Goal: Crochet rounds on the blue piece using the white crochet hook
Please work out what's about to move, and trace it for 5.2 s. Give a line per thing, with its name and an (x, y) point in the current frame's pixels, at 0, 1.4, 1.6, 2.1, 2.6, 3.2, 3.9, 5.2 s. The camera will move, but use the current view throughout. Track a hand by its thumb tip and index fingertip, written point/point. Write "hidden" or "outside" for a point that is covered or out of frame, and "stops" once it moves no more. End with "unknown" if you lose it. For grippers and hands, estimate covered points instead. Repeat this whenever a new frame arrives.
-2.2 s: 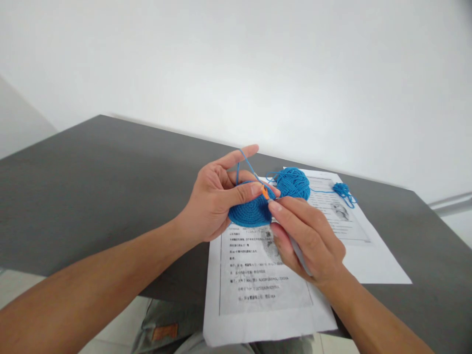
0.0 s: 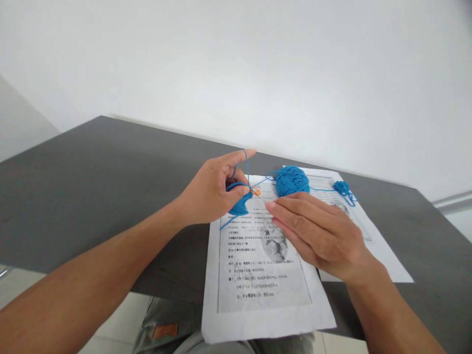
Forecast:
blue crochet piece with orange stitch marker: (239, 201) (249, 198) (243, 201) (239, 201) (240, 200) (236, 202) (235, 206) (244, 207)
white crochet hook: (271, 206) (279, 216) (268, 218) (283, 218) (299, 213) (305, 217) (311, 216) (291, 199)
left hand: (252, 192)/(256, 153) (264, 180)/(250, 140) (268, 181)/(254, 140) (260, 181)/(259, 144) (261, 183)/(260, 150) (259, 192)/(265, 162) (258, 199)/(265, 172) (266, 198)/(269, 170)
right hand: (280, 222)/(262, 210) (266, 207)/(258, 182) (256, 214)/(257, 179) (268, 219)/(268, 190) (283, 215)/(281, 193) (285, 221)/(281, 201) (293, 220)/(288, 202) (297, 195)/(283, 188)

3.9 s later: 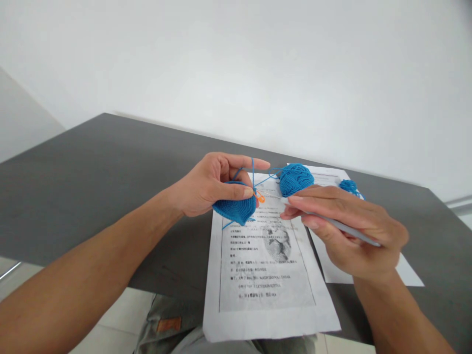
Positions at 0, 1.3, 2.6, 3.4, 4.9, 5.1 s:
blue crochet piece with orange stitch marker: (237, 205) (246, 206) (256, 212) (253, 211) (251, 201) (250, 200)
white crochet hook: (319, 216) (298, 198) (302, 196) (317, 203) (289, 220) (282, 223)
left hand: (262, 197)/(269, 169) (270, 197)/(274, 167) (272, 199)/(268, 153) (266, 199)/(266, 156) (248, 182)/(258, 155) (248, 181)/(258, 155)
right hand: (298, 221)/(294, 202) (304, 194)/(289, 186) (306, 196)/(292, 187) (315, 203)/(303, 194) (275, 211)/(257, 199) (270, 215)/(250, 204)

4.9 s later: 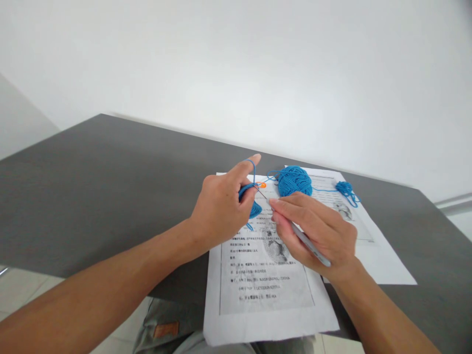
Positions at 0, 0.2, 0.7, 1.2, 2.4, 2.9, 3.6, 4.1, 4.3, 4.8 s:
blue crochet piece with orange stitch marker: (252, 205) (252, 204) (256, 207) (261, 209) (252, 198) (247, 195) (246, 209) (255, 201) (255, 201) (245, 210)
white crochet hook: (291, 224) (284, 227) (292, 216) (303, 216) (287, 214) (276, 209) (325, 214) (298, 201) (295, 211) (277, 227)
left hand: (249, 186)/(259, 159) (250, 185)/(259, 160) (262, 191)/(268, 160) (285, 195)/(273, 160) (271, 184)/(261, 152) (261, 186)/(257, 155) (264, 203)/(273, 171) (267, 184)/(264, 155) (269, 183)/(264, 153) (276, 187)/(275, 157)
right hand: (276, 216)/(260, 205) (272, 219)/(253, 209) (275, 210)/(267, 193) (285, 212)/(286, 194) (280, 217)/(273, 203) (280, 225)/(271, 207) (311, 209)/(306, 201) (295, 192)/(283, 186) (286, 203)/(281, 189) (258, 225)/(265, 199)

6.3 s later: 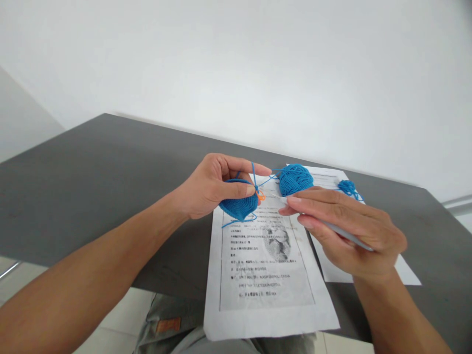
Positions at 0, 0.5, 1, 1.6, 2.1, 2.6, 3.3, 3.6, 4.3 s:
blue crochet piece with orange stitch marker: (240, 202) (238, 203) (239, 206) (243, 206) (252, 204) (257, 209) (257, 213) (256, 214) (254, 210)
white crochet hook: (313, 218) (315, 219) (321, 222) (319, 200) (299, 193) (298, 192) (304, 197) (313, 199) (325, 204)
left hand: (265, 195)/(272, 175) (263, 200)/(273, 180) (265, 204)/(273, 187) (269, 195)/(274, 183) (277, 194)/(275, 180) (280, 202)/(282, 181) (276, 203)/(283, 174) (274, 205)/(282, 177) (269, 197)/(273, 191)
right hand: (295, 220)/(292, 201) (295, 219)/(289, 201) (301, 226)/(294, 208) (326, 195)/(307, 189) (307, 189)/(294, 184) (309, 191)/(293, 181) (311, 196)/(295, 188) (319, 198)/(304, 189) (318, 205)/(306, 194)

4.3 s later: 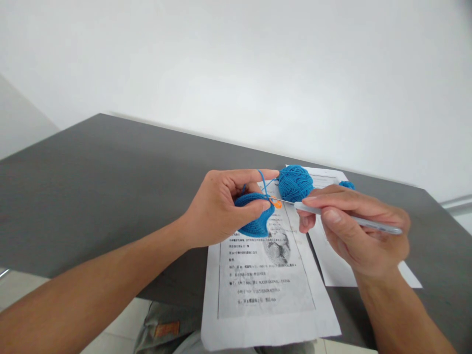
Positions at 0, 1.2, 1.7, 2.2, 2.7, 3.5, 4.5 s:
blue crochet piece with orange stitch marker: (254, 217) (252, 205) (254, 213) (252, 205) (248, 205) (247, 210) (245, 197)
white crochet hook: (329, 213) (304, 228) (306, 227) (293, 224) (288, 228) (291, 230) (280, 212)
left hand: (269, 204)/(274, 196) (259, 188)/(267, 170) (277, 197)/(274, 165) (275, 190)/(266, 159) (276, 185)/(268, 162) (274, 190)/(270, 163) (262, 182)/(265, 172)
right hand: (321, 213)/(309, 203) (280, 217)/(268, 203) (281, 222)/(285, 203) (275, 217)/(270, 194) (273, 222)/(269, 203) (277, 229)/(274, 210) (294, 231)/(274, 211)

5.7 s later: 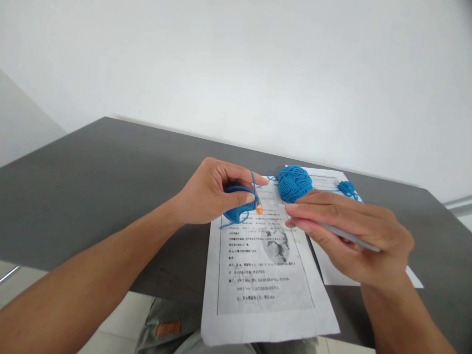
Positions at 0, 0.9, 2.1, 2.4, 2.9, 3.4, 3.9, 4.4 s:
blue crochet piece with orange stitch marker: (239, 205) (252, 200) (242, 199) (240, 196) (236, 196) (232, 199) (232, 203) (232, 204)
white crochet hook: (319, 223) (292, 200) (297, 208) (303, 208) (309, 211) (308, 222) (315, 216) (314, 225)
left hand: (257, 200)/(265, 191) (264, 184)/(267, 177) (267, 181)/(266, 162) (265, 180)/(264, 165) (263, 184)/(260, 173) (258, 192)/(262, 181) (259, 197)/(262, 187) (257, 199)/(259, 191)
right hand: (294, 221)/(286, 208) (289, 190)/(279, 186) (282, 212)/(281, 190) (287, 211)/(288, 191) (291, 211)/(289, 194) (288, 223)/(281, 205) (299, 213)/(293, 199) (291, 226)/(286, 209)

